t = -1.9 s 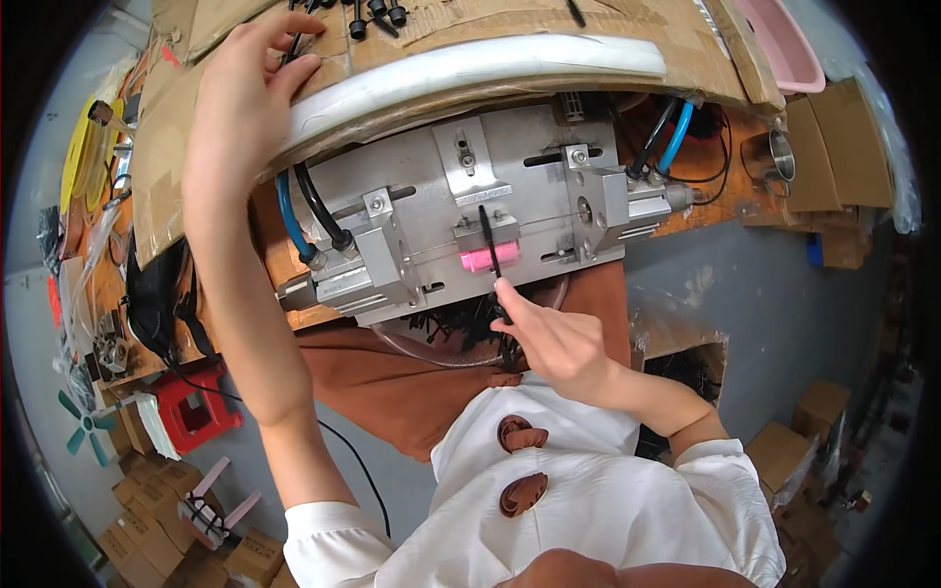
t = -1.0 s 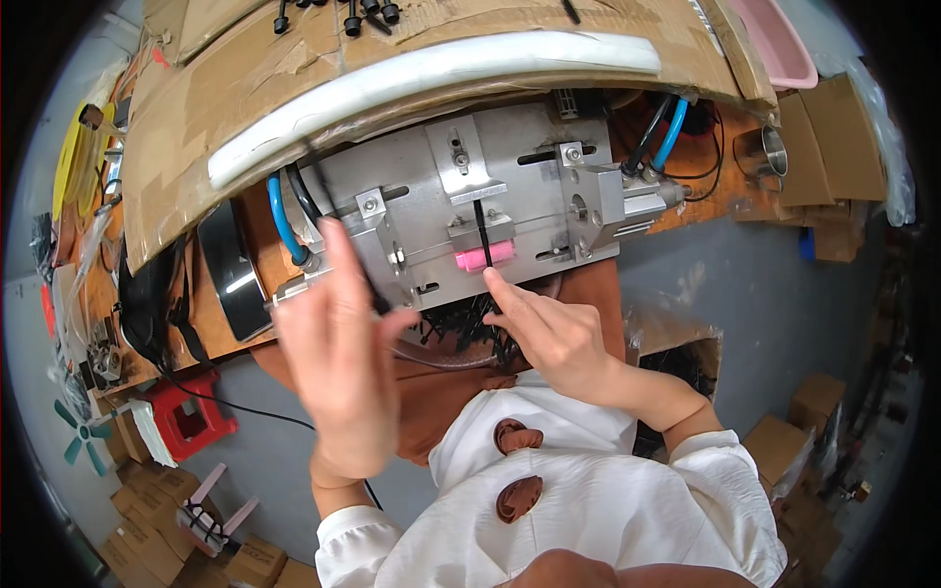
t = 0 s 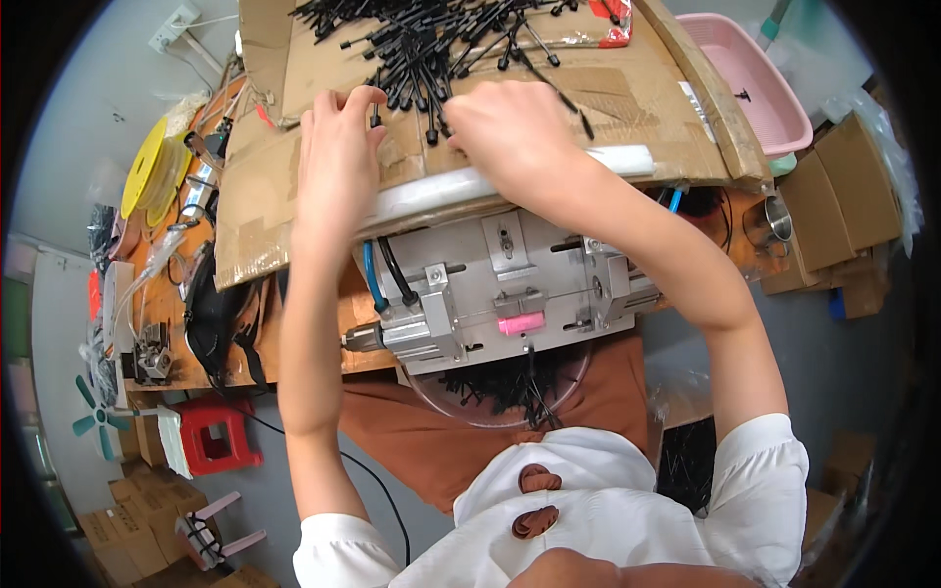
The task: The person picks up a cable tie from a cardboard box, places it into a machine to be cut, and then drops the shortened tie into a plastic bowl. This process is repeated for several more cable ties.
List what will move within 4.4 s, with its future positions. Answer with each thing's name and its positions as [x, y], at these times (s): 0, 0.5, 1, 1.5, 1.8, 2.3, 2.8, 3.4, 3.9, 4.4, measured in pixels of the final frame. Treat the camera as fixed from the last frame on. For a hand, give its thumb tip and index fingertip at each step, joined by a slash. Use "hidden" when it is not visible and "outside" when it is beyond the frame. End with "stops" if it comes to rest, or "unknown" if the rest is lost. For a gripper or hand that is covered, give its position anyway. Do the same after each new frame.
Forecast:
black cable tie: hidden [439, 130] [431, 136] [453, 256] [517, 311] hidden hidden hidden hidden hidden
black cable tie: hidden hidden hidden hidden hidden [454, 118] [475, 290] [516, 309] hidden hidden
black cable tie: hidden hidden hidden hidden hidden hidden hidden [661, 196] [524, 313] [524, 315]
black cable tie: hidden hidden hidden hidden hidden hidden hidden hidden [476, 122] [400, 158]
left hand: [382, 130]/[388, 99] [436, 150]/[446, 127] [404, 179]/[412, 165] [448, 311]/[454, 230] [523, 375]/[521, 315] [433, 132]/[447, 99] [475, 358]/[482, 300] [515, 379]/[522, 317] [475, 138]/[457, 125] [399, 219]/[398, 201]
right hand: [486, 142]/[476, 138] [653, 97]/[655, 94] [577, 49]/[590, 45] [610, 20]/[611, 8] [627, 120]/[620, 118] [667, 94]/[676, 82] [685, 73]/[686, 63] [637, 285]/[650, 246] [534, 370]/[524, 324] [528, 231]/[526, 189]

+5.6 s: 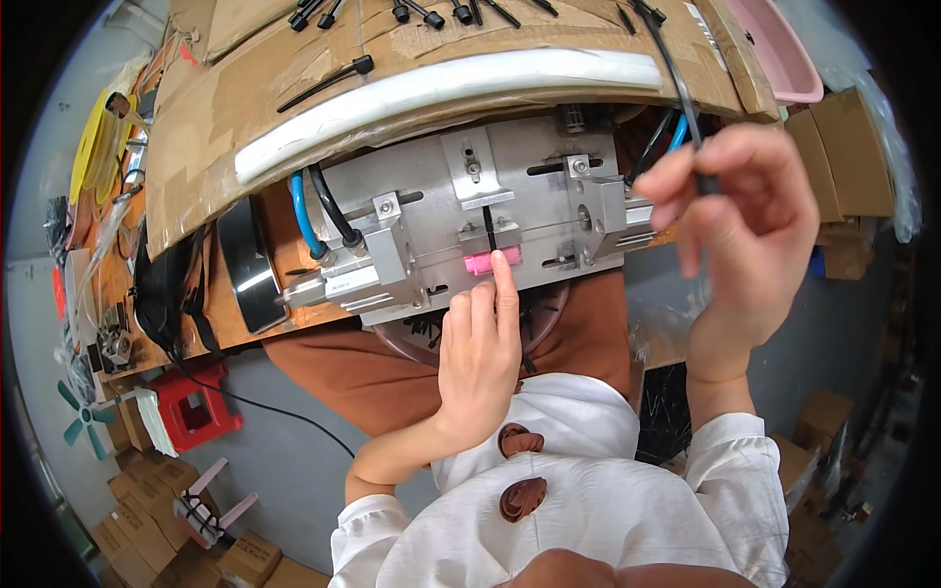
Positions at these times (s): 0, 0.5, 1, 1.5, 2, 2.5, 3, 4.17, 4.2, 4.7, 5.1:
black cable tie: [679, 88] [496, 252] hidden hidden hidden hidden hidden hidden hidden hidden hidden
black cable tie: [326, 84] [326, 84] [326, 84] [323, 62] outside outside hidden hidden hidden hidden hidden
black cable tie: hidden hidden hidden hidden hidden [346, 6] [336, 15] [491, 238] [489, 237] hidden hidden
black cable tie: hidden hidden hidden hidden hidden hidden hidden [715, 31] [709, 43] [493, 245] [506, 256]
black cable tie: hidden hidden hidden hidden hidden [402, 15] [402, 15] [402, 15] [402, 15] [431, 33] [430, 125]
left hand: [498, 317]/[499, 252] [445, 366]/[408, 316] [297, 281]/[292, 250] [298, 271]/[296, 262] [501, 175]/[541, 101] [332, 49]/[337, 14] [326, 68]/[331, 48] [488, 323]/[497, 258] [488, 324]/[496, 258] [452, 46]/[435, 21] [446, 245]/[449, 189]
right hand: [687, 197]/[688, 144] [511, 316]/[497, 265] [444, 63]/[420, 36] [356, 72]/[349, 58] [545, 159]/[531, 136] outside outside [692, 108]/[676, 69] [674, 139]/[667, 91] [507, 320]/[497, 265] [495, 197]/[497, 139]

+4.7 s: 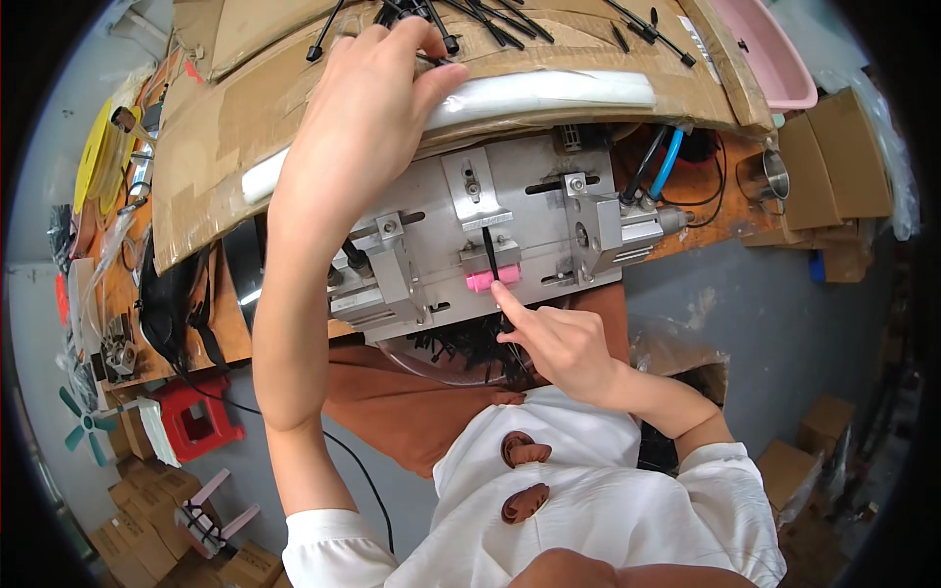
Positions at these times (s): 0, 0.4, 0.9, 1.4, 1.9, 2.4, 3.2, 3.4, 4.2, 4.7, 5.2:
black cable tie: [429, 59] [430, 153] [496, 256] [506, 302] hidden hidden hidden hidden hidden hidden hidden
black cable tie: hidden hidden hidden [541, 266] [491, 263] hidden hidden hidden hidden hidden hidden
black cable tie: hidden hidden hidden hidden [349, 25] [491, 256] hidden hidden hidden hidden hidden
black cable tie: hidden hidden hidden hidden hidden [359, 51] [358, 51] [334, 66] [294, 73] [494, 257] hidden
black cable tie: hidden hidden hidden hidden hidden hidden hidden hidden [334, 25] [334, 25] [305, 45]
left hand: [450, 73]/[432, 47] [448, 267]/[450, 215] [492, 337]/[498, 273] [478, 254]/[482, 179] [358, 56]/[347, 36] [492, 343]/[498, 280] [336, 95]/[342, 70] [320, 114]/[326, 94] [314, 157]/[304, 93] [495, 342]/[502, 276] [309, 56]/[322, 22]
right hand: [508, 336]/[496, 284] [494, 221]/[494, 166] outside [547, 332]/[551, 276] [516, 331]/[496, 273] outside [520, 333]/[498, 287] [520, 329]/[498, 282] outside outside [519, 337]/[503, 288]

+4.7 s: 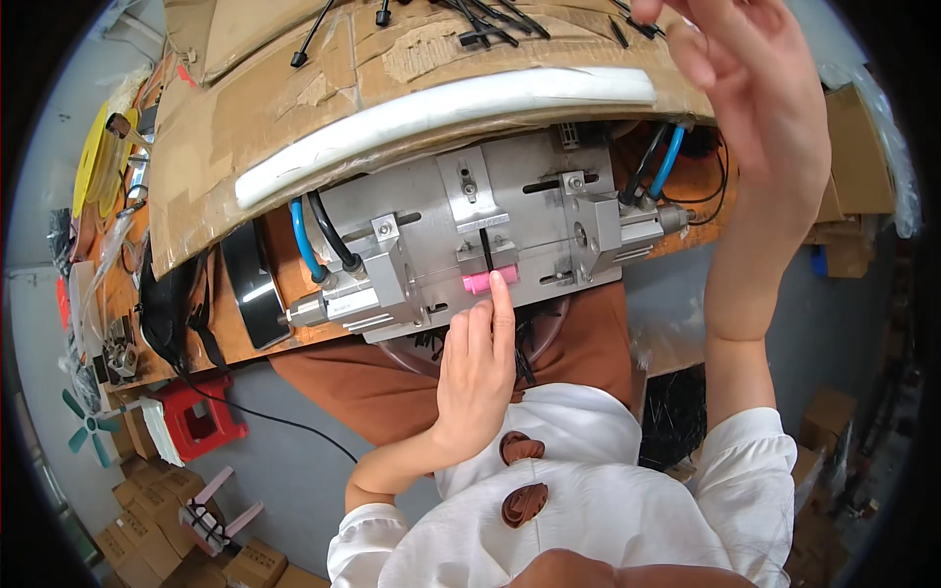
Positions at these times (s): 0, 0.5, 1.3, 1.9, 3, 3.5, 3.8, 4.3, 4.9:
black cable tie: [315, 31] [289, 51] [488, 253] hidden hidden hidden hidden hidden hidden
black cable tie: hidden [529, 47] [501, 19] [487, 270] hidden hidden hidden hidden hidden
black cable tie: hidden hidden hidden [366, 20] [490, 298] hidden hidden hidden hidden
black cable tie: hidden hidden hidden hidden [455, 44] [332, 145] [484, 260] [498, 275] hidden
black cable tie: hidden hidden hidden hidden hidden hidden hidden [550, 261] [492, 265]
left hand: [491, 341]/[495, 275] [295, 59]/[308, 25] [488, 337]/[492, 273] [370, 44]/[374, 12] [411, 118]/[421, 86] [342, 254]/[349, 180] [493, 335]/[492, 285] [424, 238]/[451, 178] [315, 97]/[339, 45]
right hand: outside [514, 336]/[496, 287] [530, 31]/[528, 25] [511, 334]/[497, 291] [467, 12]/outside outside unknown

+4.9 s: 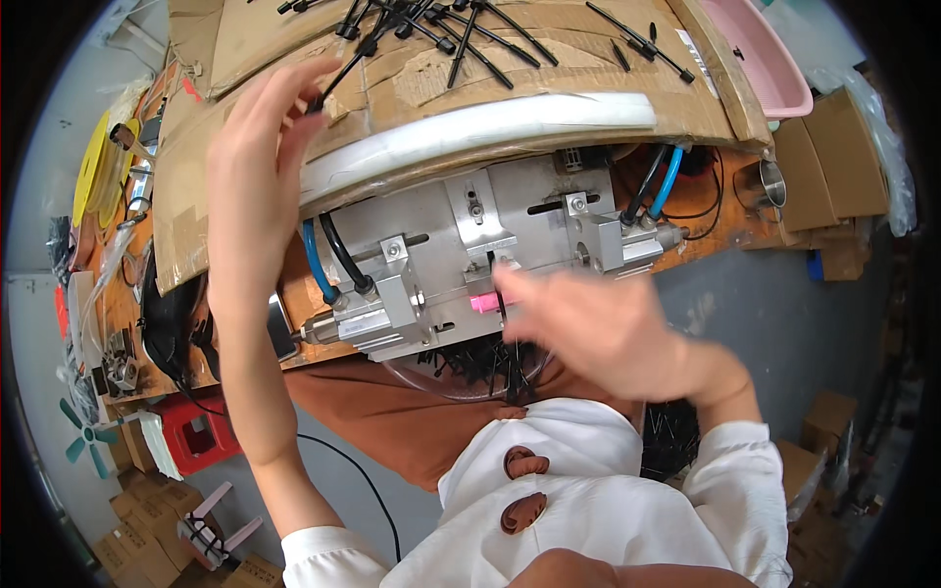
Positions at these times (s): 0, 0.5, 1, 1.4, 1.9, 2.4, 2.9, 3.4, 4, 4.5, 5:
black cable tie: [497, 287] [492, 313] hidden hidden hidden hidden hidden hidden hidden hidden hidden
black cable tie: [341, 73] [333, 244] [456, 308] [434, 266] [409, 208] [373, 191] [444, 86] [599, 47] hidden hidden hidden
black cable tie: hidden hidden hidden hidden hidden hidden hidden [364, 12] [356, 67] [257, 55] [484, 271]
left hand: [320, 119]/[344, 67] [357, 298]/[315, 217] [466, 355]/[450, 291] [442, 323]/[414, 241] [422, 276]/[384, 171] [394, 235]/[336, 123] [461, 142]/[443, 36] [366, 41]/[382, 6] [336, 127]/[348, 98] [237, 126]/[249, 94] [488, 352]/[494, 295]
right hand: [519, 306]/[499, 252] [441, 2]/[410, 11] [462, 7]/[446, 1] [428, 70]/[416, 58] [417, 57]/[414, 41] [384, 168]/[375, 149] [639, 19]/[641, 16] [648, 33]/[648, 13] [588, 19]/[579, 2] outside [730, 30]/[677, 11]

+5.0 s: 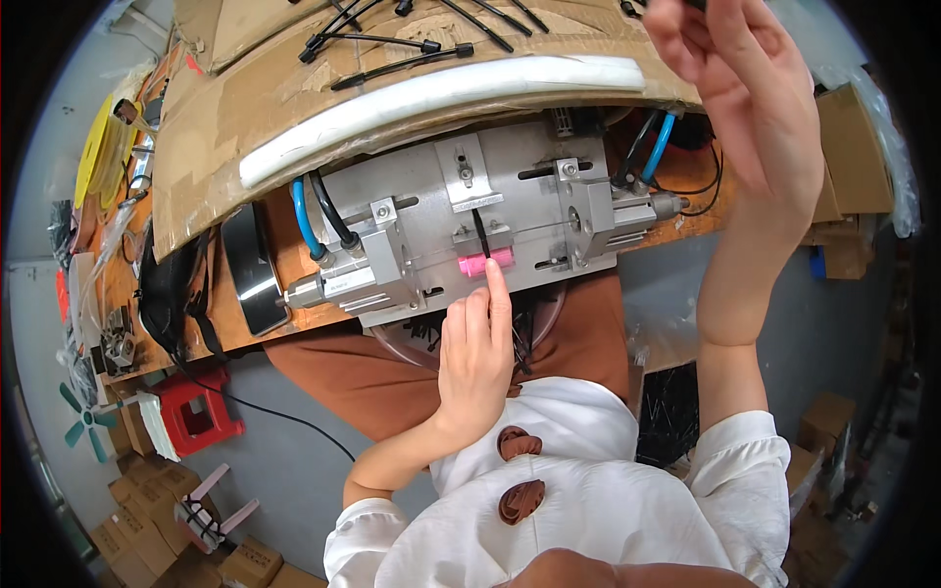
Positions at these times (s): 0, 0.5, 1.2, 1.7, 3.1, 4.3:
black cable tie: [482, 240] [480, 246] [475, 310] hidden hidden hidden
black cable tie: hidden [643, 150] [488, 249] [489, 260] hidden hidden
black cable tie: [401, 66] [401, 66] [401, 66] [475, 58] hidden hidden
black cable tie: [382, 40] [382, 40] [382, 40] [382, 40] [404, 43] [499, 269]
left hand: [484, 323]/[491, 263] [481, 334]/[487, 269] [481, 395]/[470, 334] [500, 74]/[458, 55] [416, 64]/[404, 27] [344, 130]/[367, 87]
right hand: outside [608, 262]/[623, 223] [506, 328]/[493, 264] outside [502, 328]/[489, 272] [549, 297]/[541, 249]

